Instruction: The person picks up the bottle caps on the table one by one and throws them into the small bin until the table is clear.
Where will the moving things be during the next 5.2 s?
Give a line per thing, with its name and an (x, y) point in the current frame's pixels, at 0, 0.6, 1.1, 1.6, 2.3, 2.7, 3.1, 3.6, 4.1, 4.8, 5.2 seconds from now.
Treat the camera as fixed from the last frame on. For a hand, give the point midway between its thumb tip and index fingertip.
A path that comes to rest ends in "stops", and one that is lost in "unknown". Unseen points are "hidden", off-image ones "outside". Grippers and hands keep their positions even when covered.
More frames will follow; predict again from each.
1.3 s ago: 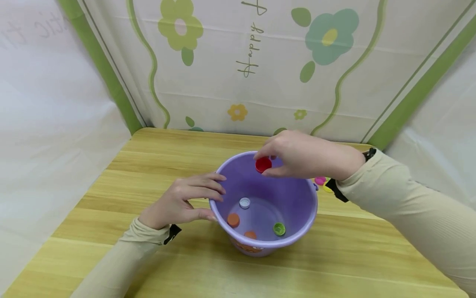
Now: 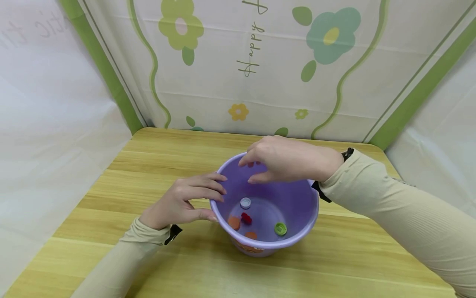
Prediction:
magenta bottle cap: (322, 180) (322, 180) (322, 180) (322, 180) (322, 180) (324, 177) (323, 175) (323, 157) (315, 142) (291, 144) (274, 159)
right hand: (246, 177) (252, 171) (274, 151) (308, 145) (320, 178) (320, 182) (320, 179) (318, 162) (310, 146) (285, 150) (269, 165)

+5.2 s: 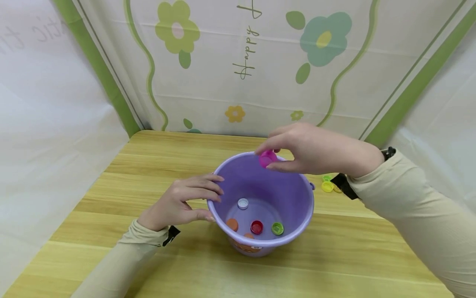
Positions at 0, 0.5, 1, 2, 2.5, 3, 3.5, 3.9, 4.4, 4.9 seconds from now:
magenta bottle cap: (268, 159) (260, 163) (275, 213) stops
red bottle cap: (299, 168) (299, 168) (299, 168) (299, 168) (299, 168) (299, 168) (301, 168) (304, 168) (312, 160) (318, 136)
right hand: (264, 164) (257, 169) (252, 176) (285, 145) (300, 156) (296, 170) (298, 174) (300, 174) (308, 166) (314, 142)

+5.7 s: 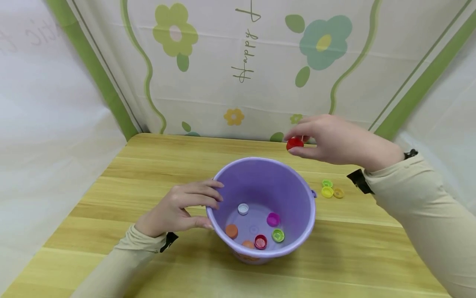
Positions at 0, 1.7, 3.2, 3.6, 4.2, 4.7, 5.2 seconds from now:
red bottle cap: (295, 144) (261, 171) (259, 216) stops
right hand: (291, 150) (257, 179) (301, 149) (299, 167) (301, 186) (301, 187) (304, 188)

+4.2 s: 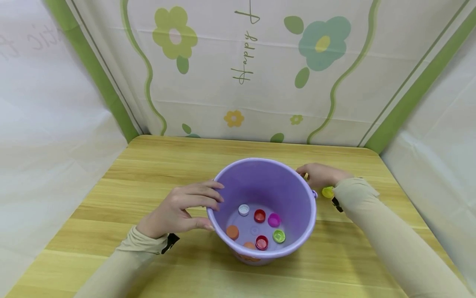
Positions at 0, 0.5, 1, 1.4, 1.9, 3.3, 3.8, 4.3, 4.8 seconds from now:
blue bottle cap: hidden hidden hidden hidden (308, 172) (299, 146) (283, 154) (263, 165) (252, 172)
right hand: (301, 186) (301, 188) (304, 189) (304, 189) (303, 176) (293, 152) (279, 161) (260, 172) (247, 178)

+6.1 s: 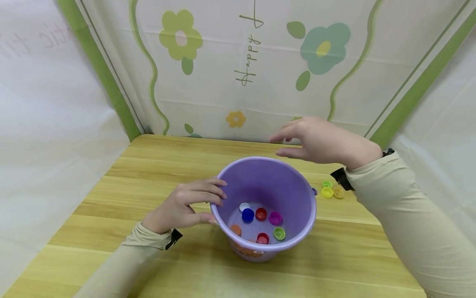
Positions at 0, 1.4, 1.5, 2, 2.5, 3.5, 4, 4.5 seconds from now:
yellow bottle cap: (327, 192) (327, 192) (327, 192) (325, 190) (326, 189) (325, 188) (321, 172) (310, 152)
right hand: (276, 151) (328, 188) (328, 189) (325, 193) (324, 193) (323, 192) (319, 175) (309, 156)

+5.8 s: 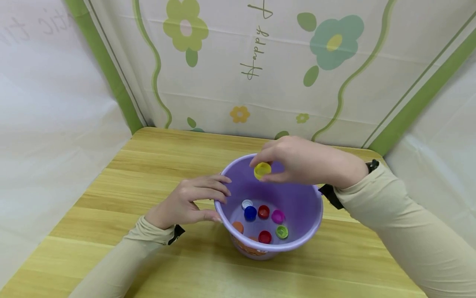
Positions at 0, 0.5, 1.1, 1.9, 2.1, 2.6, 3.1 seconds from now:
yellow bottle cap: (263, 171) (257, 181) (248, 229) stops
right hand: (258, 179) (253, 191) (259, 178) (313, 147) (325, 156) (328, 179) (329, 183)

